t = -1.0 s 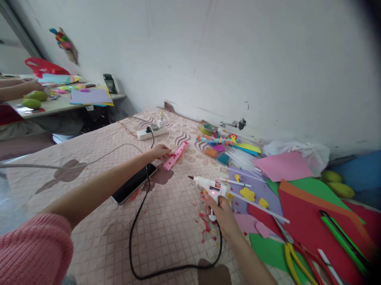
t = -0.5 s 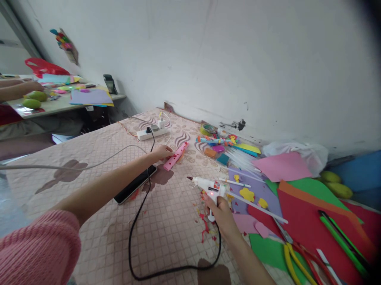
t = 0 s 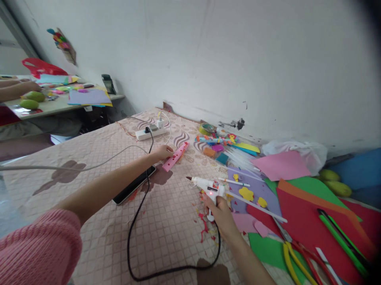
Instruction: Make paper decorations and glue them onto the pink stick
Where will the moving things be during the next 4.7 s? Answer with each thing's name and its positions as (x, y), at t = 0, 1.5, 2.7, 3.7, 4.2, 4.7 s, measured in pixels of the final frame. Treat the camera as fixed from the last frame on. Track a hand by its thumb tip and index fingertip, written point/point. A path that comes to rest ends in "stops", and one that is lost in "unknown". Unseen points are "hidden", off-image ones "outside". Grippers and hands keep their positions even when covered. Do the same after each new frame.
white hot glue gun: (210, 189) (208, 177) (208, 180) stops
left hand: (175, 158)/(173, 153) (170, 155)/(167, 147) (184, 202)/(185, 205) (193, 234)/(202, 228) (200, 234)/(202, 234) (248, 275)/(252, 268)
right hand: (204, 196)/(207, 208) (205, 184)/(204, 185) (237, 224)/(232, 220) (246, 251)/(243, 255) (243, 251)/(242, 259) (251, 259)/(239, 245)

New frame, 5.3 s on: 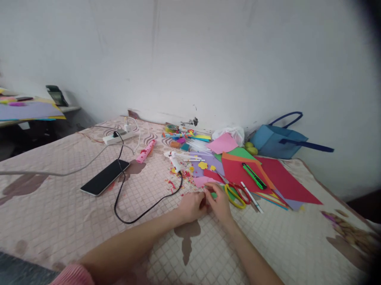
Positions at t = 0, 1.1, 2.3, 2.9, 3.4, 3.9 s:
scissors with yellow and red handles: (234, 192) (234, 192) (234, 192) (234, 191) (232, 190) (240, 181)
left hand: (204, 206)/(204, 204) (199, 202)/(197, 204) (192, 201)/(190, 203) stops
right hand: (206, 190)/(204, 186) (206, 191)/(203, 194) (205, 193)/(204, 197) (235, 185)/(238, 185) (231, 191)/(236, 188) (239, 183)/(246, 182)

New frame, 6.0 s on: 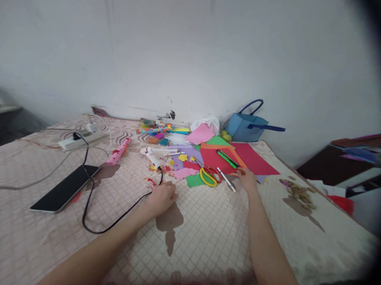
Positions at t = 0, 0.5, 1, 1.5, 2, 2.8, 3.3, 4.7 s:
scissors with yellow and red handles: (208, 174) (208, 174) (208, 174) (208, 174) (214, 165) (210, 169) stops
left hand: (174, 194)/(171, 198) (174, 195)/(172, 197) (174, 195)/(172, 198) (175, 195)/(172, 198) (176, 195)/(172, 198) (179, 191)/(179, 194) (178, 193)/(179, 195) (182, 192)/(185, 188)
right hand: (238, 171)/(236, 169) (237, 171)/(236, 171) (238, 171)/(236, 171) (218, 171)/(219, 170) (214, 168)/(218, 166) (189, 189)/(191, 183) (192, 186)/(191, 186) (191, 193)/(189, 194)

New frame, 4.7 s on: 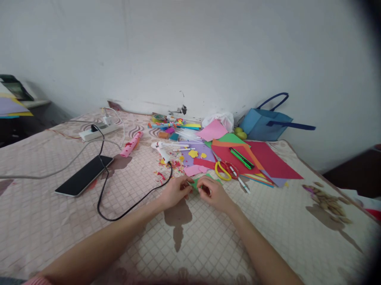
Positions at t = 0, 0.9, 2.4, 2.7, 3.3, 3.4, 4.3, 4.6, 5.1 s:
green paper strip: (199, 183) (197, 182) (199, 183) (197, 184) (189, 191) stops
yellow paper flower: (193, 154) (193, 154) (192, 154) (198, 149) (181, 168) (180, 167) (187, 165) (193, 163) (192, 164)
pink paper strip: (195, 169) (195, 169) (195, 169) (195, 169) (191, 170) (191, 170) (213, 157) (217, 159) (193, 177)
left hand: (191, 189)/(194, 185) (186, 191)/(193, 186) (180, 192)/(193, 189) (184, 187)/(191, 183) (180, 171)/(174, 168) (179, 170)/(174, 168) (186, 168)/(186, 166) (196, 163)/(195, 157) (189, 174)/(184, 171)
right hand: (201, 190)/(198, 191) (211, 180)/(203, 177) (194, 149)/(195, 147) (201, 148)/(201, 148) (196, 172)/(189, 169) (195, 172)/(189, 170) (218, 155)/(219, 160) (223, 158)/(222, 161) (205, 180)/(202, 168)

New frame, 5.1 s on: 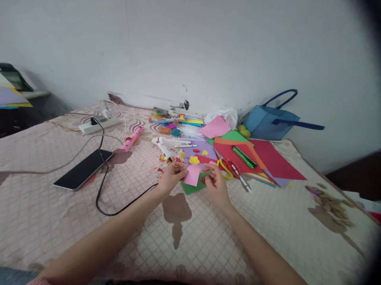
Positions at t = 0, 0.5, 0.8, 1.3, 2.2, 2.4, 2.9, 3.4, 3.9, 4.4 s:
left hand: (190, 172)/(185, 169) (192, 184)/(192, 179) (193, 180)/(189, 181) (193, 178)/(187, 181) (192, 179)/(186, 179) (191, 178)/(185, 171) (195, 182)/(192, 179) (194, 181)/(189, 181) (194, 180)/(189, 180) (193, 183)/(190, 169)
right hand: (206, 178)/(204, 166) (193, 185)/(193, 175) (194, 181)/(196, 182) (195, 180)/(197, 184) (195, 180)/(199, 179) (196, 179)/(200, 173) (195, 181)/(197, 183) (195, 180)/(196, 185) (194, 181)/(196, 185) (201, 176)/(201, 180)

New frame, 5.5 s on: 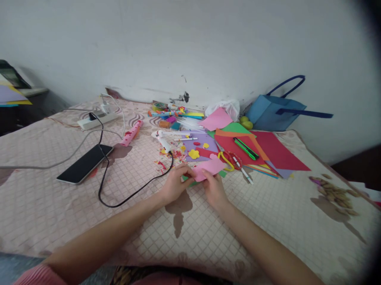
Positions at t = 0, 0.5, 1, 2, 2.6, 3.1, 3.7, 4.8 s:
pink paper strip: (208, 167) (211, 170) (212, 169) (210, 170) (211, 172) (212, 172) stops
left hand: (194, 180)/(196, 179) (196, 177)/(195, 176) (194, 173)/(190, 172) (194, 174)/(189, 164) (193, 173)/(188, 166) (193, 173)/(188, 167) (189, 167)/(188, 164) (192, 171)/(189, 175)
right hand: (203, 169)/(203, 167) (201, 171)/(202, 169) (197, 173)/(196, 170) (194, 175)/(193, 174) (194, 174)/(193, 175) (196, 174)/(195, 174) stops

